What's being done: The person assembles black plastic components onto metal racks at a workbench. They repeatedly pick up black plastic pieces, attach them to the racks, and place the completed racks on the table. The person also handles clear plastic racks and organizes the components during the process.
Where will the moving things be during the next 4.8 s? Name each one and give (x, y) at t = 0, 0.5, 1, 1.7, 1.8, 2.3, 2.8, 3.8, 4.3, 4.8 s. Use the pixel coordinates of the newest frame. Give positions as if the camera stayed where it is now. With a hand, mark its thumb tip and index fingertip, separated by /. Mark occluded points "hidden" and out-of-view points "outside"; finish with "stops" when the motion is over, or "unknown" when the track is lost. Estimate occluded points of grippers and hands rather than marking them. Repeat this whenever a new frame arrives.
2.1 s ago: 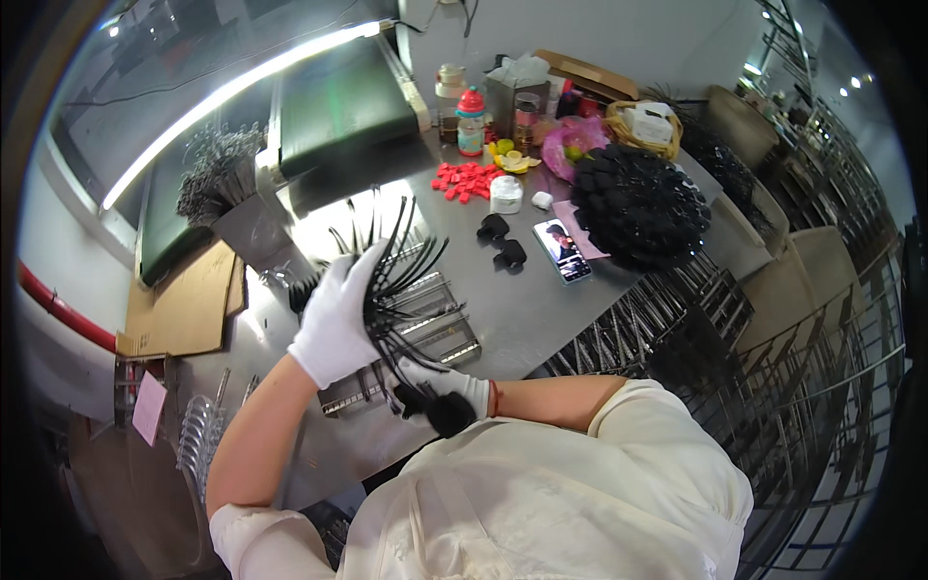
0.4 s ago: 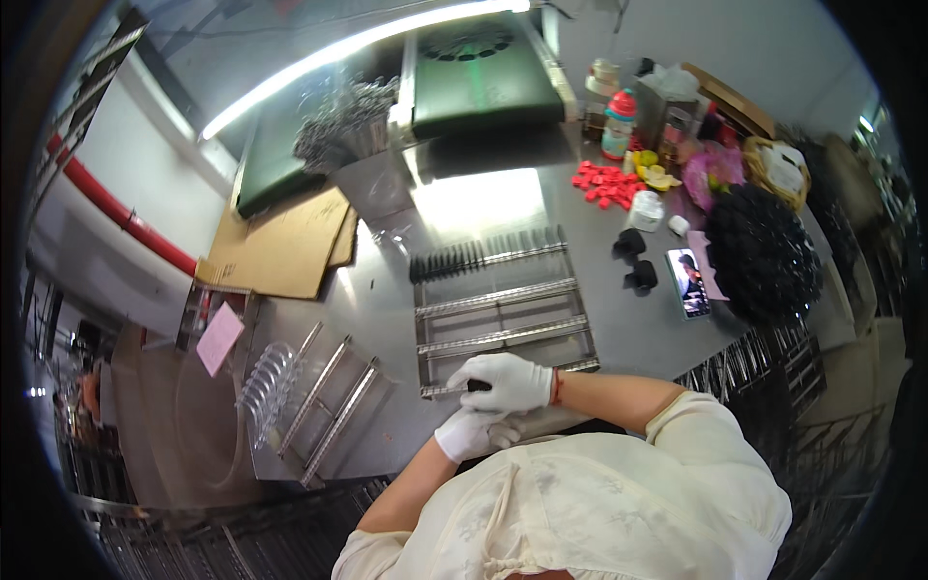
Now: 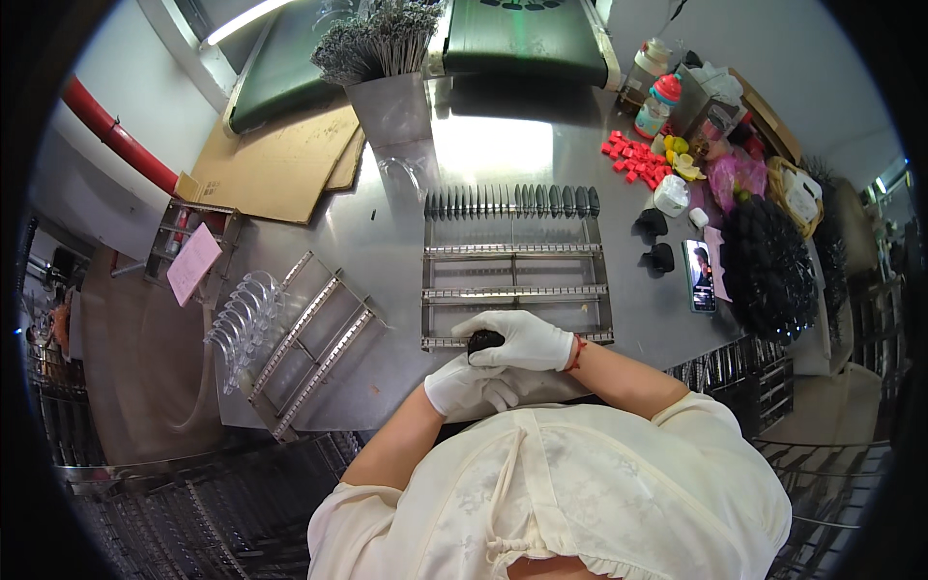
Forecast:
stack of black lenses: (484, 344) (484, 332) (460, 240) (465, 248) (472, 243) (455, 247) (456, 243) (499, 246) (490, 230) (490, 230)
stack of black lenses: hidden (468, 342) (414, 349) (380, 341) (376, 343) (371, 346) (407, 345) (453, 289) (502, 339) (558, 238)
left hand: (502, 365)/(522, 369) (487, 360)/(506, 342) (420, 314)/(424, 296) (370, 318)/(357, 297) (367, 317)/(356, 298) (369, 307)/(371, 290) (420, 308)/(423, 292) (454, 266)/(464, 237) (506, 348)/(518, 335) (477, 279)/(466, 220)
right hand: (477, 361)/(459, 325) (481, 365)/(471, 306) (481, 260)/(471, 219) (474, 270)/(459, 242) (482, 269)/(469, 240) (449, 276)/(439, 254) (456, 280)/(443, 258) (508, 273)/(503, 236) (506, 361)/(482, 309) (548, 261)/(549, 221)

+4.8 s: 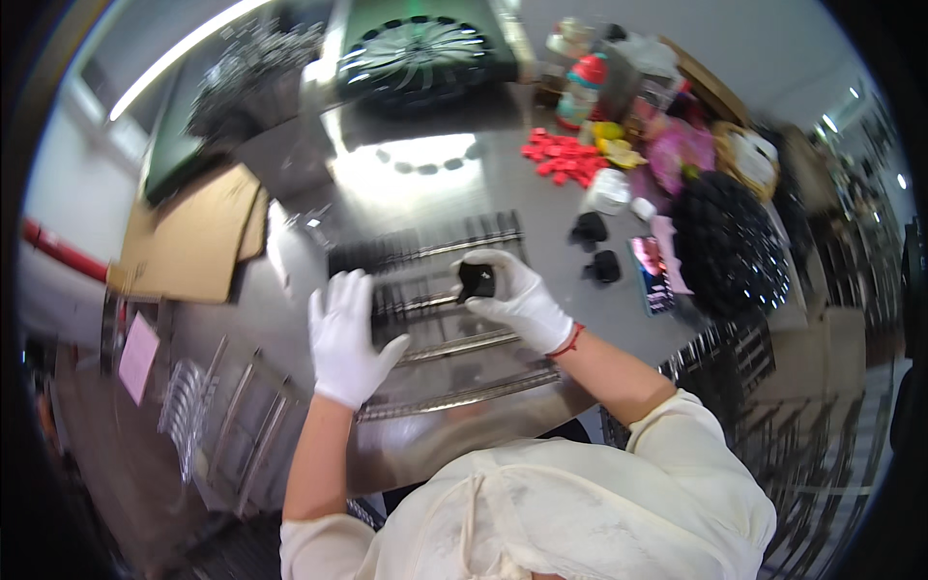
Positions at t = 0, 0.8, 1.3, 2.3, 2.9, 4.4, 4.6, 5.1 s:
stack of black lenses: (476, 281) (423, 298) (451, 299) (501, 288) (469, 291) (480, 290) stops
thin metal wire rod: hidden hidden hidden hidden hidden (181, 150) (187, 143) (152, 154)
left hand: (398, 339)/(370, 282) (394, 336)/(367, 278) (400, 337)/(373, 279) (444, 346)/(436, 281) (384, 330)/(366, 275) (182, 138)/(184, 142) (184, 139)/(182, 142) (124, 158)/(129, 157)
right hand: (468, 310)/(461, 264) (437, 318)/(422, 296) (447, 315)/(434, 297) (491, 306)/(481, 280) (478, 313)/(463, 296) (526, 307)/(513, 268) (519, 311)/(510, 263) (481, 373)/(484, 337)

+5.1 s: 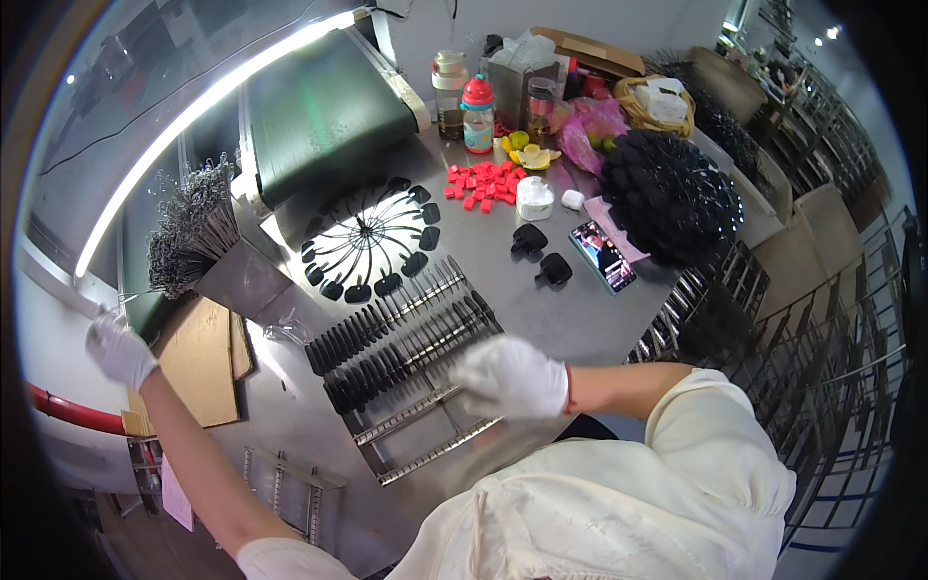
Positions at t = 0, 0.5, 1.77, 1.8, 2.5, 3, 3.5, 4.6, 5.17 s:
metal rack with black lenses: (410, 374) (426, 392) (465, 414) (466, 414) (475, 406) (472, 408) (467, 409) (462, 400) (431, 373)
thin metal wire rod: (133, 297) (247, 463) (367, 426) (353, 427) (301, 444) (339, 417) (324, 430) (365, 402) (340, 396)
left hand: (111, 306)/(114, 304) (214, 473)/(222, 466) (344, 423)/(355, 433) (327, 424)/(339, 434) (247, 450)/(260, 446) (275, 418)/(287, 418) (314, 424)/(329, 421) (326, 403)/(347, 406) (357, 411)/(335, 394)
right hand: (475, 406)/(467, 373) (485, 439)/(509, 415) (510, 467)/(528, 443) (509, 468)/(528, 443) (549, 452)/(567, 432) (553, 453)/(581, 427) (544, 447)/(575, 420) (532, 452)/(557, 426) (481, 335)/(494, 336)

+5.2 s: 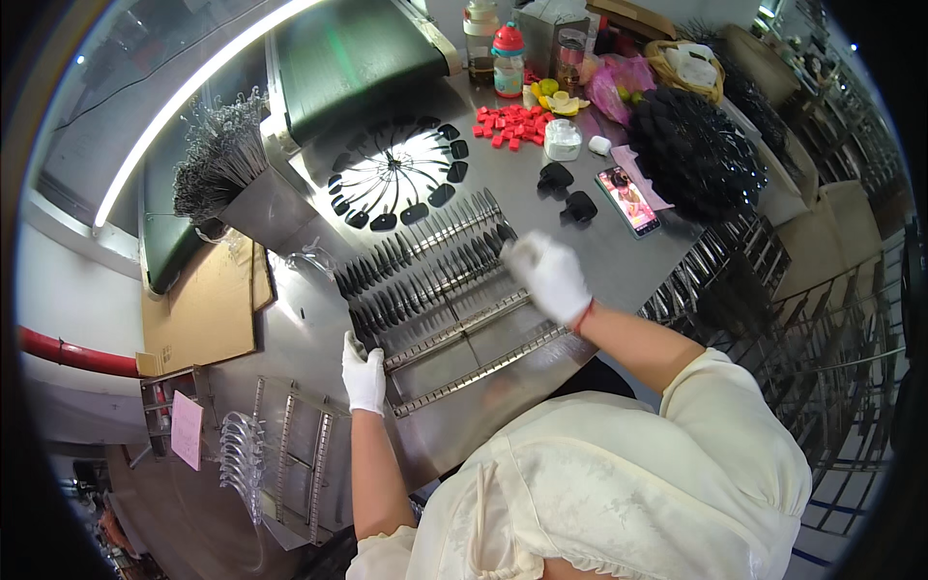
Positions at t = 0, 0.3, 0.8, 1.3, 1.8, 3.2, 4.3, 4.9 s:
spoked wheel of black lenses: (397, 171) (397, 171) (409, 167) (439, 254) (424, 253) stops
clear curved plastic lens: hidden hidden hidden (206, 253) (227, 233) (233, 402) (218, 437) (255, 400)
clear curved plastic lens: hidden hidden hidden hidden hidden (234, 545) (258, 484) hidden
left hand: (373, 346)/(351, 330) (374, 344)/(367, 330) (391, 343)/(377, 330) (381, 353)/(351, 338) (343, 444)/(328, 433) (256, 538)/(263, 528) (254, 493)/(274, 484) (176, 504)/(178, 486)
right hand: (502, 262)/(515, 265) (514, 233)/(506, 221) (416, 164)/(419, 156) (485, 234)/(483, 223) (235, 222)/(234, 216) (253, 408)/(268, 404) (232, 444)/(259, 455) (260, 392)/(280, 376)

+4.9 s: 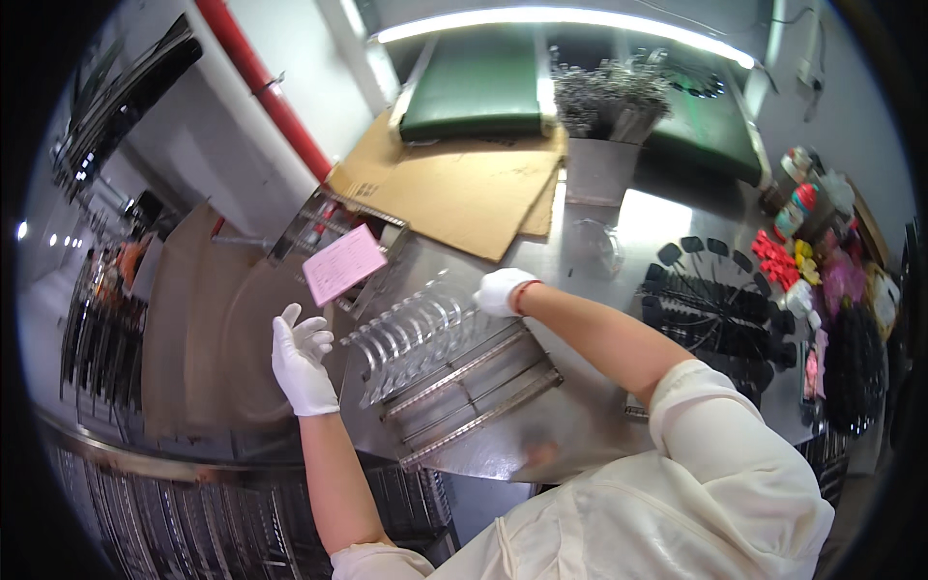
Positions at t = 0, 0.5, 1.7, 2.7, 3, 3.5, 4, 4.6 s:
spoked wheel of black lenses: (716, 312) (716, 312) (809, 242) (773, 25) outside (778, 43) (696, 116) (703, 162)
spoked wheel of black lenses: (692, 78) (692, 78) (692, 78) (692, 78) (692, 78) (692, 78) (694, 122) (708, 165)
left hand: (281, 319)/(296, 304) (462, 305)/(446, 266) (646, 418)/(639, 395) (649, 421)/(642, 400) (652, 423)/(644, 402) (652, 425)/(638, 411) (635, 423)/(636, 411) (640, 418)/(640, 400)
right hand: (468, 299)/(490, 301) (705, 332)/(706, 334) (826, 300)/(833, 283) (830, 93)/(820, 83) (821, 55)/(815, 53) (806, 91)/(800, 86) (711, 140)/(709, 142) (727, 185)/(728, 172)

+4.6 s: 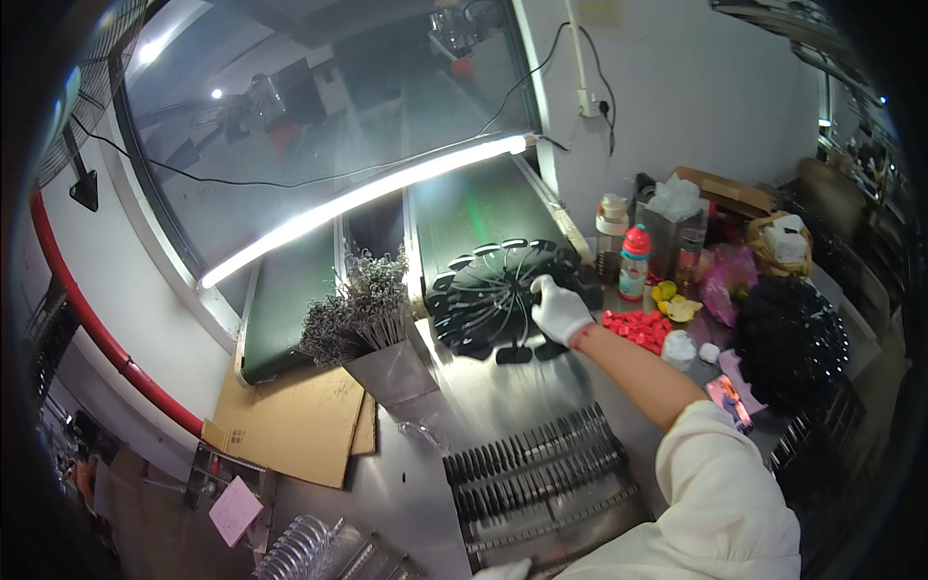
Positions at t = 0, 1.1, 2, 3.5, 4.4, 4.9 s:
spoked wheel of black lenses: (509, 294) (548, 483) (504, 552) outside outside outside
spoked wheel of black lenses: (509, 300) (506, 475) (487, 528) (367, 562) outside (375, 571)
single black lens: hidden hidden hidden (702, 438) (534, 471) hidden
left hand: (534, 570)/(528, 555) (557, 478)/(549, 426) (562, 578)/(519, 487) outside/(422, 553) outside/(504, 577) outside/(446, 568)
right hand: (543, 304)/(540, 288) (808, 327)/(805, 329) (570, 566)/(556, 533) (653, 456)/(648, 452) (562, 492)/(524, 477) (603, 516)/(581, 514)

